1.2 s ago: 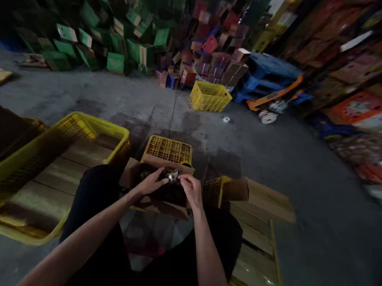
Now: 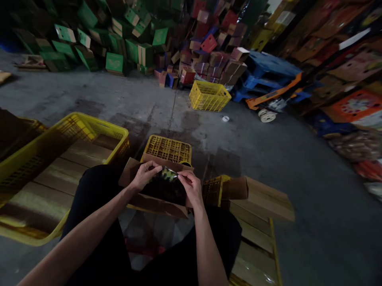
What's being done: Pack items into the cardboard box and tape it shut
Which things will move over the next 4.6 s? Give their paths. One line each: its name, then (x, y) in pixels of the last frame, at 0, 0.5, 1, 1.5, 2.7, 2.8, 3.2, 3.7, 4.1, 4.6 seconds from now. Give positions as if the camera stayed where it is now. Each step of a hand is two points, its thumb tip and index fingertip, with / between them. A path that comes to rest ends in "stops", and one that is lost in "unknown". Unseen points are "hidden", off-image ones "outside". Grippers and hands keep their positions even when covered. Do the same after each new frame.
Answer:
plastic-wrapped dark fruit with green cap: (169, 175) (168, 173) (167, 172) (173, 170) (170, 175) (168, 172) (161, 176) hidden hidden hidden
left hand: (162, 167)/(158, 171) (160, 165)/(156, 168) (159, 163)/(156, 164) (166, 176)/(167, 166) (169, 176)/(169, 167) (167, 173)/(166, 168) (161, 178)/(164, 172) (158, 183)/(164, 183) (166, 175)/(169, 169) (163, 168)/(161, 170)
right hand: (180, 176)/(177, 174) (180, 175)/(180, 175) (177, 176)/(179, 170) (182, 174)/(183, 166) (182, 172)/(179, 173) (186, 171)/(183, 168) (176, 191)/(173, 190) (177, 194)/(172, 193) (183, 178)/(179, 178) (185, 175)/(185, 174)

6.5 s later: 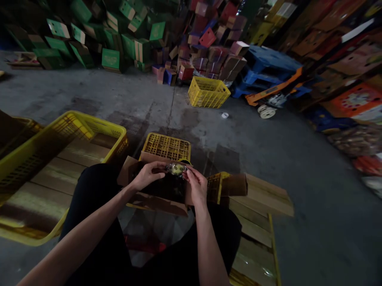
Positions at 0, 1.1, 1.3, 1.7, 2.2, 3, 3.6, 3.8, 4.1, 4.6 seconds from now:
plastic-wrapped dark fruit with green cap: (176, 169) (160, 181) (158, 185) hidden hidden hidden hidden hidden hidden hidden
left hand: (166, 174)/(167, 166) (157, 186)/(162, 177) (155, 188)/(160, 183) (158, 182)/(164, 178) (167, 178)/(169, 167) (165, 167)/(166, 167) (163, 165)/(164, 163) (164, 165)/(164, 159) (165, 171)/(165, 160) (160, 164)/(162, 161)
right hand: (187, 170)/(186, 166) (187, 171)/(185, 170) (183, 179)/(180, 178) (179, 184)/(176, 184) (187, 176)/(183, 176) (183, 172)/(183, 171) (184, 172)/(183, 170) (185, 171)/(184, 170) (185, 170)/(185, 165) (181, 172)/(179, 169)

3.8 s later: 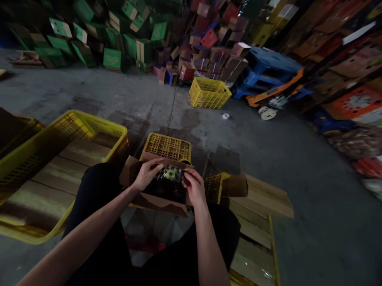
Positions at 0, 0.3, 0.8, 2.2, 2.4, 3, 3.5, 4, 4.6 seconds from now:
plastic-wrapped dark fruit with green cap: (172, 173) (173, 172) (171, 167) (158, 182) hidden hidden hidden hidden hidden
plastic-wrapped dark fruit with green cap: hidden hidden hidden hidden (178, 186) (172, 178) (170, 174) (171, 170) (172, 168)
left hand: (164, 165)/(165, 159) (166, 171)/(165, 160) (161, 164)/(163, 162) (155, 177)/(160, 177) (155, 177)/(166, 172) (168, 169)/(169, 171) (164, 164)/(164, 168) (165, 169)/(164, 167) (165, 168)/(166, 162)
right hand: (186, 172)/(185, 171) (185, 170)/(185, 165) (181, 173)/(179, 169) (181, 188)/(177, 189) (184, 184)/(182, 184) (183, 176)/(181, 172) (184, 171)/(182, 169) (183, 171)/(182, 171) (182, 172)/(181, 168)

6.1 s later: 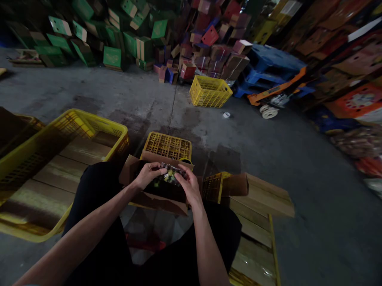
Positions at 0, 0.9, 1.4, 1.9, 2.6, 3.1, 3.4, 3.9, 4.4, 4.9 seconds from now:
plastic-wrapped dark fruit with green cap: (170, 175) (172, 173) (181, 177) hidden hidden hidden hidden hidden hidden hidden
left hand: (168, 170)/(166, 171) (166, 169)/(163, 171) (159, 168)/(163, 166) (159, 177)/(160, 179) (158, 178)/(165, 178) (161, 174)/(166, 174) (158, 172)/(168, 167) (151, 176)/(154, 169) (155, 169)/(157, 163) (160, 175)/(160, 171)
right hand: (177, 173)/(178, 165) (179, 174)/(178, 166) (186, 176)/(183, 169) (176, 185)/(169, 178) (181, 179)/(175, 176) (180, 181)/(175, 171) (174, 181)/(173, 175) (178, 182)/(173, 174) (168, 186)/(163, 184) (176, 180)/(172, 177)

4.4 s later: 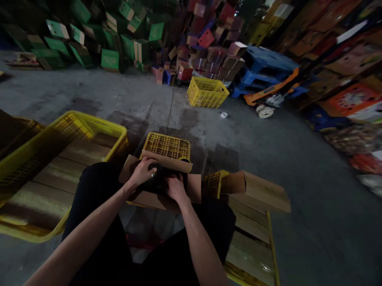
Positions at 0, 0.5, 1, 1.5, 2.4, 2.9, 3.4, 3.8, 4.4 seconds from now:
left hand: (155, 168)/(157, 162) (160, 174)/(160, 170) (150, 176)/(150, 167) (163, 172)/(165, 172) (156, 172)/(158, 173) (156, 166)/(160, 163) unknown
right hand: (168, 185)/(163, 182) (175, 178)/(172, 176) (174, 178)/(170, 177) (166, 179)/(165, 169) (173, 174)/(174, 167) (172, 175)/(174, 166) (174, 178)/(174, 168) (173, 174)/(178, 168) (179, 181)/(171, 180)

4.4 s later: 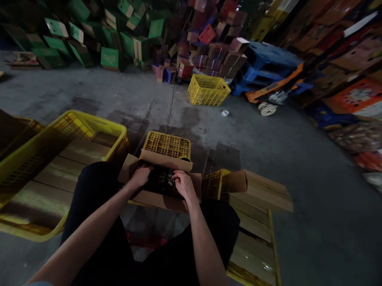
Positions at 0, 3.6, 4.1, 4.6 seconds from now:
right hand: (178, 180)/(171, 179) (166, 178)/(163, 168) (152, 174)/(149, 168) (173, 187)/(168, 184)

